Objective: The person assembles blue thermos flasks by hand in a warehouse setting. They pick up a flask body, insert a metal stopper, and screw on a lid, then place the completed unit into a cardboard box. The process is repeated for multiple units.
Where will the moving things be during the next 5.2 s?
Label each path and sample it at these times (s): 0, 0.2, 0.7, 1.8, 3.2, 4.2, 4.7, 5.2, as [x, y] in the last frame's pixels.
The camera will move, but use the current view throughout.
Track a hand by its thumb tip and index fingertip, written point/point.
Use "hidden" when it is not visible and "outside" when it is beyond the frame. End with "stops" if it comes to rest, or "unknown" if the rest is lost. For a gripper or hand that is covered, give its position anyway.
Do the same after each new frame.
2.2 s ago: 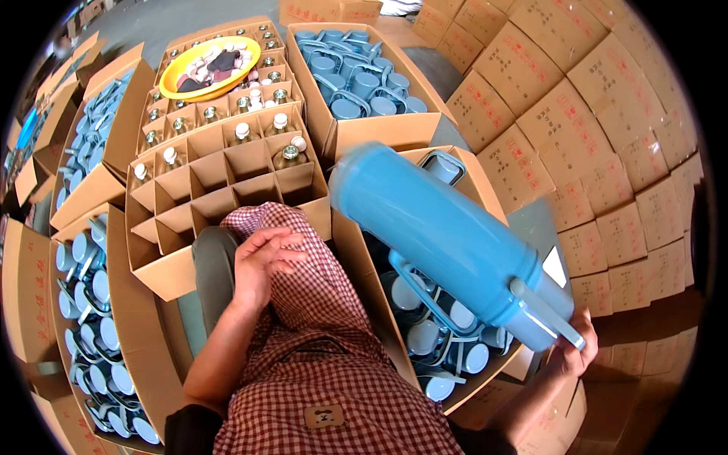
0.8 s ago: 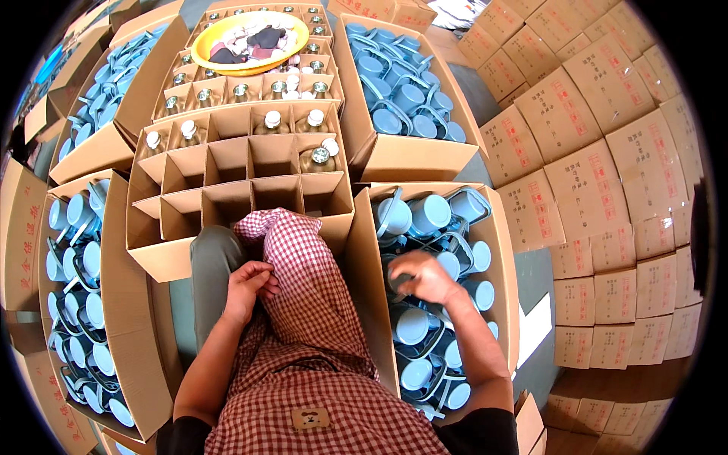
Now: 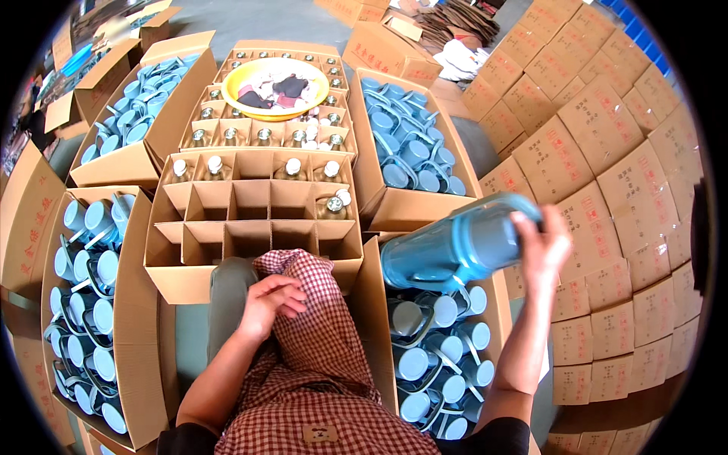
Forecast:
blue thermos flask: [455, 248] [409, 260] [295, 265] [265, 245] [267, 250] [245, 269] [251, 264] [264, 257]
grey thermos base cap: [390, 264] [296, 218] [283, 180] [240, 155] [242, 160] [244, 160] [251, 162] [219, 162]
silver glass flask liner: [333, 208] hidden hidden hidden hidden hidden hidden [323, 168]
left hand: [290, 287]/[301, 287] [307, 260]/[334, 269] [254, 242]/[268, 240] [233, 136]/[228, 139] [245, 177]/[239, 148] [245, 181]/[244, 154] [237, 183]/[255, 151] [196, 171]/[219, 170]
right hand: [516, 222]/[528, 226] [528, 311]/[538, 306] [329, 263]/[323, 230] [330, 195]/[328, 188] [335, 210]/[339, 203] [326, 209]/[333, 209] [331, 223]/[328, 200] [338, 171]/[335, 130]

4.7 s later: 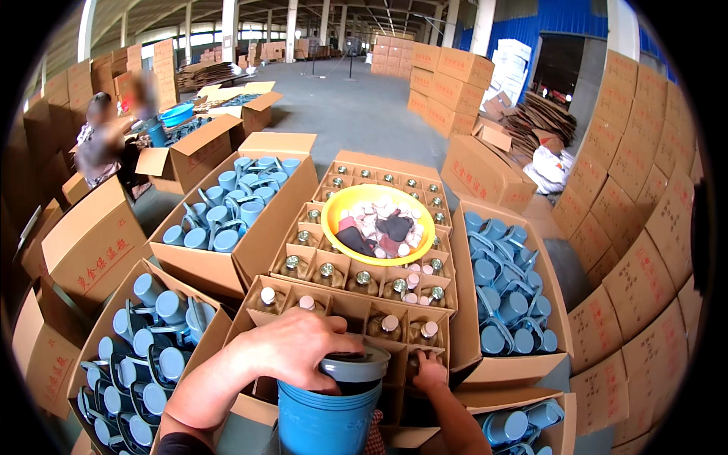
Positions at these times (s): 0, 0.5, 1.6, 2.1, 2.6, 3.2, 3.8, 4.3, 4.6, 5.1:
blue thermos flask: [328, 419] [343, 416] [344, 450] outside outside outside outside outside outside outside
grey thermos base cap: [353, 361] [314, 313] [233, 349] [319, 373] [367, 416] [354, 420] [302, 428] outside [299, 454] [310, 453]
silver glass flask liner: hidden [428, 360] [346, 434] [353, 429] hidden hidden hidden hidden hidden hidden
left hand: [334, 380]/[358, 348] [287, 316]/[313, 320] [272, 349]/[319, 330] [302, 405]/[287, 347] outside/[353, 426] outside/[345, 431] outside outside outside outside
right hand: [417, 377]/[419, 352] [440, 352]/[445, 310] [385, 425]/[349, 401] [422, 342]/[395, 312] [439, 397]/[409, 397] [411, 428]/[391, 411] [376, 414]/[353, 415] outside [354, 454]/[342, 452] [397, 454]/[367, 450]

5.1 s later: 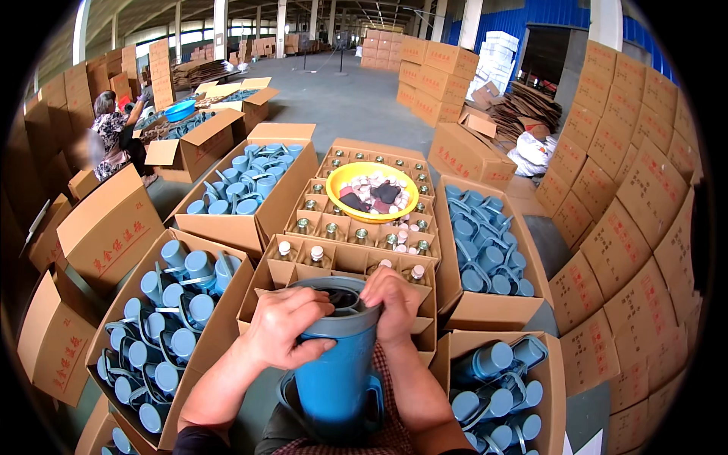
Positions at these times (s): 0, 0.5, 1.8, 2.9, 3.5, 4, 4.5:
blue thermos flask: [334, 364] [351, 359] [361, 345] [388, 374] [324, 362] [496, 380] [499, 364]
grey thermos base cap: [336, 300] [358, 292] [382, 295] [419, 332] [287, 281] [453, 313] hidden
left hand: [328, 342]/[326, 311] [395, 316]/[377, 309] [373, 311]/[372, 298] [361, 343]/[370, 347] [278, 346]/[297, 343] [404, 347]/[417, 356] [369, 361]/[376, 368]
right hand: [393, 285]/[373, 307] [372, 255]/[370, 281] [434, 264]/[390, 285] [415, 332]/[428, 311] [388, 453]/[395, 441] [556, 432]/[559, 436] [531, 363]/[536, 361]

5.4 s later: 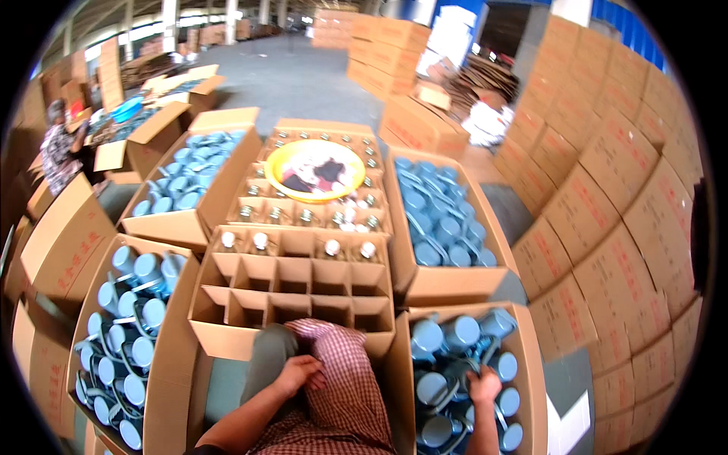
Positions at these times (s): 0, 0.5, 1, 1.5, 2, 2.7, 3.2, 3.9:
blue thermos flask: [466, 381] [512, 315] [259, 302] [320, 359] [301, 349] [271, 315] stops
grey thermos base cap: hidden [416, 274] [204, 219] [333, 296] [294, 280] [264, 242] [261, 255] [222, 210]
silver glass flask liner: [367, 254] [367, 254] [367, 254] [367, 254] [367, 254] [367, 254] [364, 259] [267, 187]
left hand: [319, 363]/[322, 369] [341, 348]/[347, 353] [247, 278]/[264, 272] [312, 331]/[322, 335] [291, 329]/[298, 331] [247, 237]/[249, 233] [242, 260]/[258, 254] [248, 195]/[266, 184]
right hand: [469, 374]/[478, 372] [616, 377]/[618, 365] [351, 403]/[341, 401] [345, 304]/[341, 269] [289, 282]/[292, 265] [335, 246]/[338, 241] [369, 264]/[364, 251] [302, 255]/[263, 224]

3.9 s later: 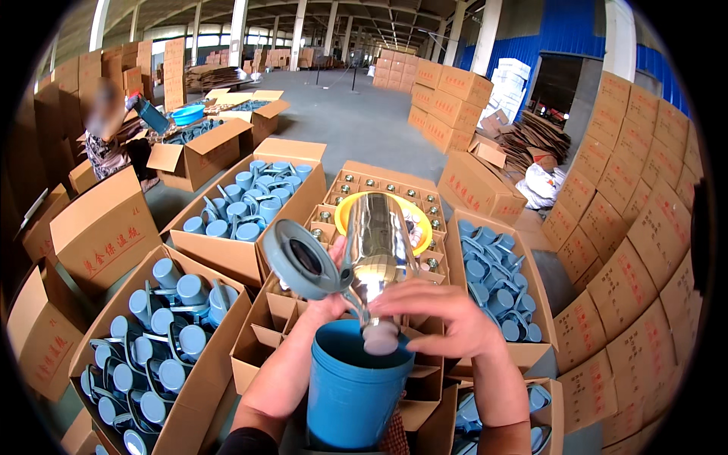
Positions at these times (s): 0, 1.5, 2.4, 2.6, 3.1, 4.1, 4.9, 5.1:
blue thermos flask: [356, 387] [356, 387] [366, 404] [369, 407] [361, 412] [357, 406] [358, 409] [360, 411]
grey thermos base cap: [303, 258] [345, 281] [394, 337] [399, 349] [384, 352] [374, 348] [388, 350] [381, 350]
silver glass flask liner: [379, 262] [378, 365] hidden hidden hidden hidden hidden hidden
left hand: [335, 249]/[354, 241] [319, 289]/[313, 276] [385, 342]/[389, 331] [388, 378]/[392, 346] [378, 398]/[380, 358] [359, 359]/[358, 351] [381, 365]/[377, 351] [359, 351]/[371, 346]
right hand: [412, 344]/[384, 312] [393, 367]/[382, 354] [446, 322]/[420, 330] [451, 339]/[428, 346] [422, 359]/[419, 361] [452, 347]/[400, 320] [452, 325]/[383, 321] [447, 344]/[393, 344]

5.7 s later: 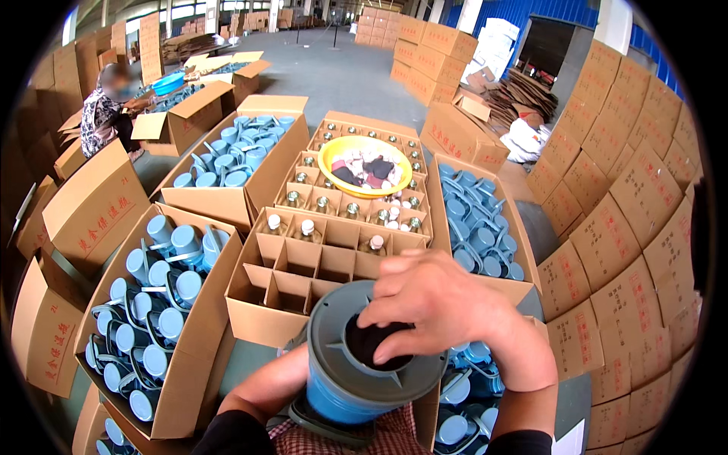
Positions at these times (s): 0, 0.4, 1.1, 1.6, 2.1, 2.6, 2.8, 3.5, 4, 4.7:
blue thermos flask: [355, 381] [389, 350] [341, 336] [386, 325] [354, 321] [433, 372] [461, 405] [478, 395] [488, 382] [488, 382]
blue thermos flask: [514, 379] [514, 379] [514, 379] [514, 379] [514, 379] [514, 379] [514, 379] [514, 379] [512, 377] [570, 355]
grey thermos base cap: [375, 341] [428, 297] [336, 254] [373, 238] [427, 265] [511, 318] hidden hidden hidden hidden
left hand: [374, 300]/[392, 310] [360, 338]/[354, 327] [291, 326]/[302, 324] [336, 306]/[351, 302] [373, 329]/[385, 332] [429, 373]/[434, 381] [455, 395]/[456, 403] [466, 396]/[461, 407] [455, 410]/[453, 411] [461, 359]/[460, 375]
right hand: [389, 348]/[383, 325] [422, 294]/[435, 282] [402, 398]/[410, 373] [395, 438]/[405, 425] [480, 369]/[486, 373] [495, 361]/[498, 354] [540, 393]/[541, 382] [486, 376]/[482, 377] [527, 372]/[531, 374] [586, 374]/[586, 381]

